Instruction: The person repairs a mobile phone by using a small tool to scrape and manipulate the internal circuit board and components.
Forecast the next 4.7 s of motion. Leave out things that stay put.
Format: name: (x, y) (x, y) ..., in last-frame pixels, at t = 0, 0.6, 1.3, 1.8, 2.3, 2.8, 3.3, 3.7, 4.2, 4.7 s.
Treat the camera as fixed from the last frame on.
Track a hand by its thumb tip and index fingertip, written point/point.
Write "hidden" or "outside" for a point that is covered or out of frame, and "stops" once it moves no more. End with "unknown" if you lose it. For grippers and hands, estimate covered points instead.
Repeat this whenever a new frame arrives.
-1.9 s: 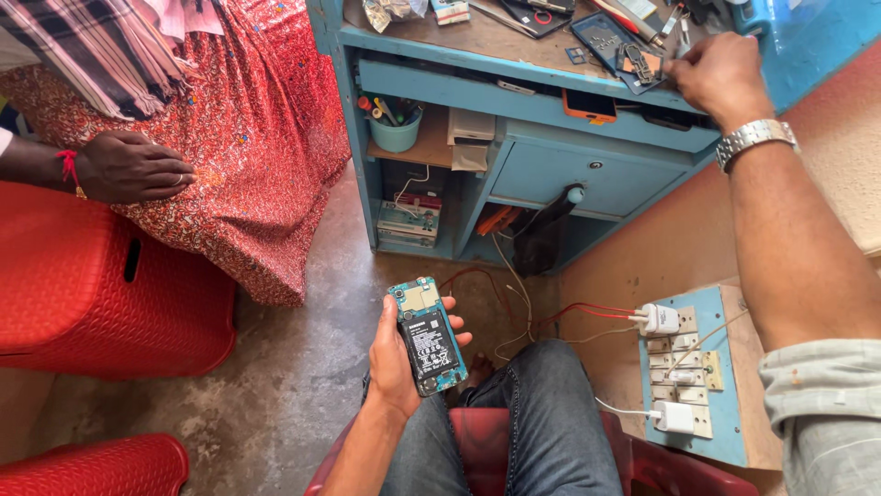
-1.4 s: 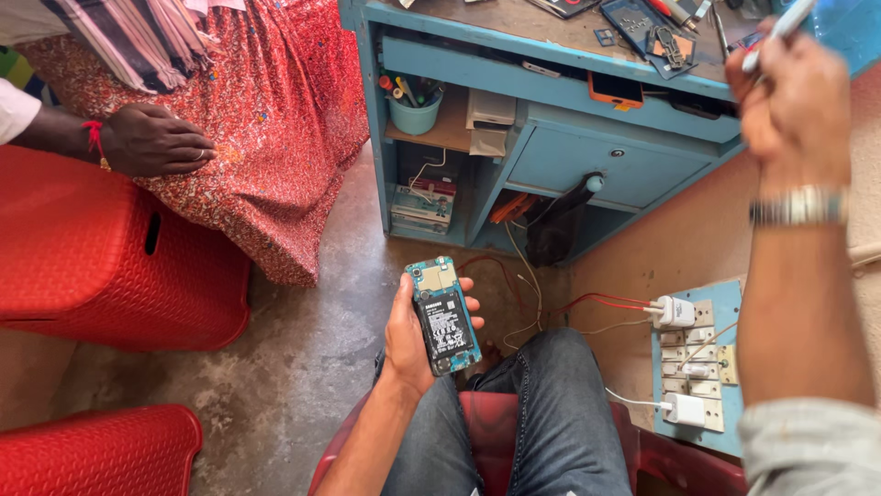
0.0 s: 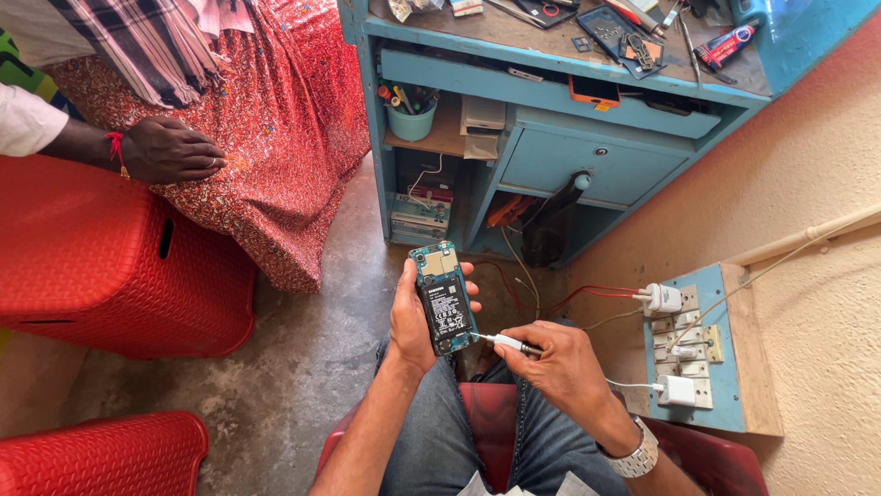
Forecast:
opened phone body with battery: (445, 302) (454, 304) (448, 302) (449, 303) (443, 299) (450, 307) (449, 305) (448, 303) (457, 310) (465, 318)
teal phone circuit board: (438, 262) (452, 266) (445, 263) (445, 263) (437, 260) (444, 267) (442, 265) (442, 262) (453, 269) (466, 273)
small silver screwdriver: (512, 343) (505, 345) (492, 341) (489, 335) (507, 337) (585, 79) outside (566, 53) (529, 151) (488, 257)
left hand: (405, 261)/(454, 257) (423, 267)/(459, 248) (418, 267)/(453, 252) (417, 265)/(458, 261) (405, 261)/(459, 263) (411, 267)/(461, 264) (410, 264)/(456, 255) (410, 260)/(464, 258) (418, 264)/(473, 278) (438, 268)/(486, 284)
right hand: (499, 347)/(502, 337) (492, 343)/(506, 349) (492, 358)/(485, 333) (484, 337)/(483, 317) (498, 349)/(499, 327) (601, 82)/(591, 74) (577, 28)/(580, 23) (546, 58)/(549, 58) (463, 281)/(460, 246) (459, 282)/(465, 260)

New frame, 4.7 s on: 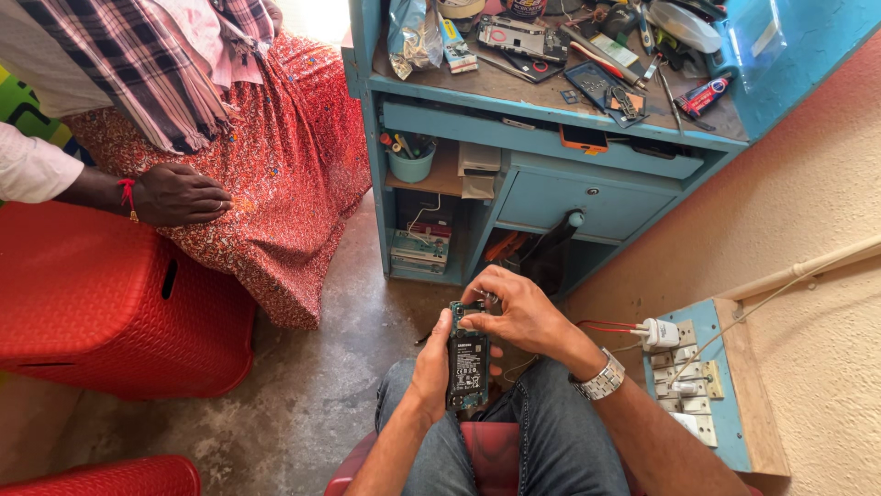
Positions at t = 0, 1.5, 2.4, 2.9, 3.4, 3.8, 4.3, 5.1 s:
opened phone body with battery: (468, 360) (454, 352) (467, 360) (453, 352) (442, 347) stops
teal phone circuit board: (468, 316) (448, 311) (469, 321) (445, 311) (429, 308) stops
small silver screwdriver: (490, 300) (511, 343) (517, 329) (506, 367) (493, 407) (490, 408) (477, 403) (497, 383)
left hand: (441, 311)/(488, 326) (413, 310)/(469, 310) (437, 318)/(476, 302) (411, 308)/(455, 290) (396, 310)/(432, 287) (391, 310)/(426, 288) stops
right hand: (462, 326)/(468, 303) (475, 344)/(474, 339) (488, 328)/(488, 326) (507, 377)/(494, 351) (488, 414)/(481, 391) (479, 411)/(474, 387) (473, 410)/(461, 395) (449, 407)/(481, 362)

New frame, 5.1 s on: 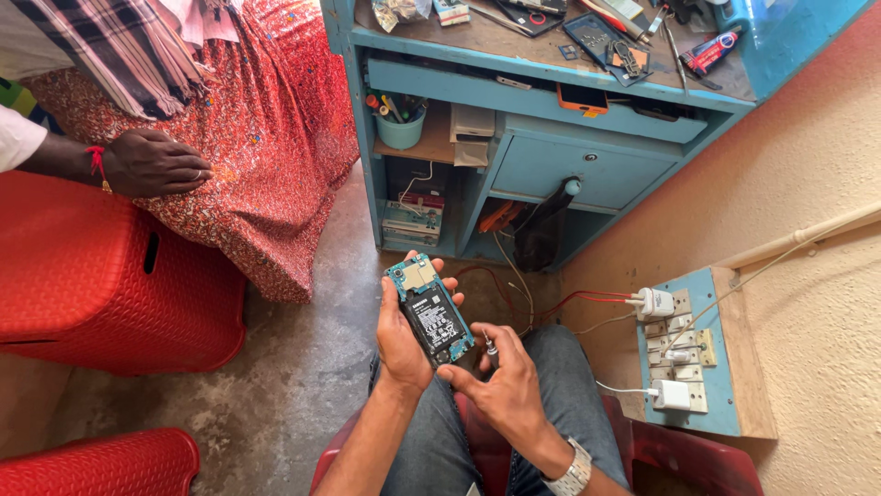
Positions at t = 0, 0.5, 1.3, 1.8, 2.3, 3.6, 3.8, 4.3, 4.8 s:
opened phone body with battery: (431, 314) (435, 313) (439, 319) (437, 311) (440, 316) (446, 328) (447, 329) (433, 328) (654, 111)
teal phone circuit board: (417, 276) (420, 273) (433, 269) (444, 241) hidden outside outside outside outside
small silver screwdriver: (491, 350) (500, 345) (513, 318) (540, 263) (611, 85) outside outside (503, 319) hidden
left hand: (382, 279)/(414, 250) (382, 280)/(415, 249) (381, 276)/(437, 252) (380, 268)/(446, 257) (390, 276)/(435, 257) (406, 290)/(456, 288) (408, 290)/(457, 290) (408, 300)/(427, 284) (439, 316)/(436, 296)
right hand: (443, 374)/(475, 329) (453, 357)/(478, 331) (488, 309)/(477, 309) (514, 270)/(508, 278) (549, 98)/(557, 87) (541, 1)/(542, 4) outside (482, 345)/(473, 339) (667, 160)/(663, 167)

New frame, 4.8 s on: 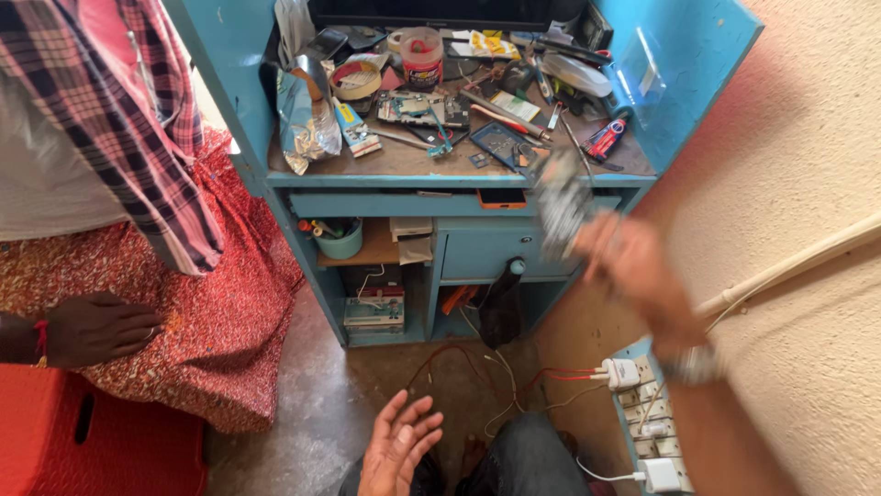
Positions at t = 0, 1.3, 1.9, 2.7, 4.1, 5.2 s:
opened phone body with battery: (562, 201) (572, 130) stops
translucent white glasses case: (575, 73) (575, 73) (568, 68) (453, 436) (469, 470) (511, 461)
left hand: (402, 423)/(401, 397) (412, 443)/(406, 422) unknown
right hand: (584, 242)/(584, 247) (620, 145)/(629, 134) (588, 92)/(602, 82) (515, 454)/(511, 410) (489, 481)/(482, 416) (517, 462)/(513, 399)

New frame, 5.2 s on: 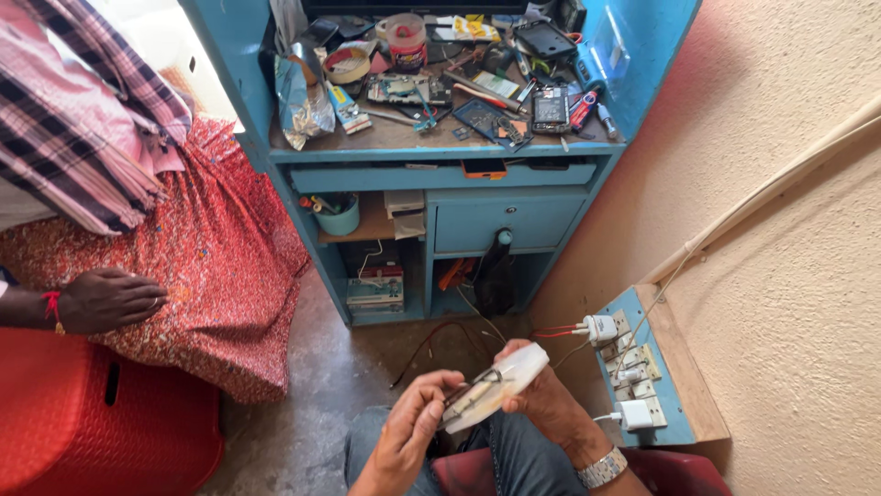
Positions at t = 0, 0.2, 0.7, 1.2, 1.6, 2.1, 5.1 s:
translucent white glasses case: (496, 387) (516, 330) (583, 41) (541, 39) (546, 31) stops
black-framed eyeglasses: (468, 395) (418, 353) (387, 362) (394, 391) (396, 348) (441, 371) hidden
left hand: (434, 402)/(444, 407) (384, 376)/(401, 366) (362, 392)/(371, 383) (387, 404)/(392, 391) (400, 387)/(402, 363) (439, 402)/(428, 375) (304, 419)/(313, 405)
right hand: (506, 400)/(502, 349) (538, 339)/(537, 314) (575, 59)/(597, 26) (569, 67)/(564, 18) (484, 273)/(479, 240) (485, 402)/(477, 381) (738, 185)/(730, 172)

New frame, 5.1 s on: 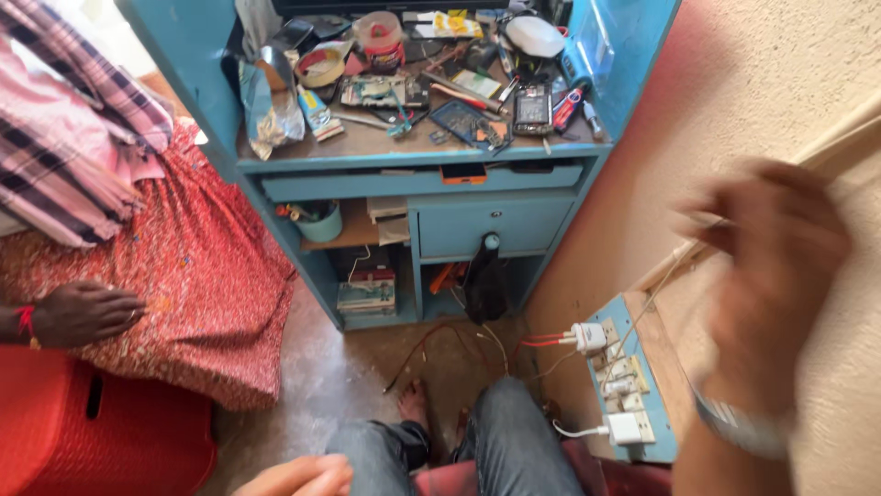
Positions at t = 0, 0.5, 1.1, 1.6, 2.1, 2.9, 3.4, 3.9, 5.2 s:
opened phone body with battery: (533, 109) (533, 109) (542, 92) (323, 381) (350, 414) (339, 420) (367, 466) (368, 458) (291, 358)
teal phone circuit board: (376, 91) (376, 91) (376, 91) (376, 91) (384, 94) (343, 353) (339, 459) (340, 443) (247, 323)
right hand: (735, 210)/(727, 195) (551, 121)/(558, 128) (568, 126)/(570, 126) (388, 320)/(380, 324) (413, 121)/(433, 122) (420, 379)/(429, 377) (417, 479)/(430, 477) outside/(427, 486) (491, 448)/(492, 413)

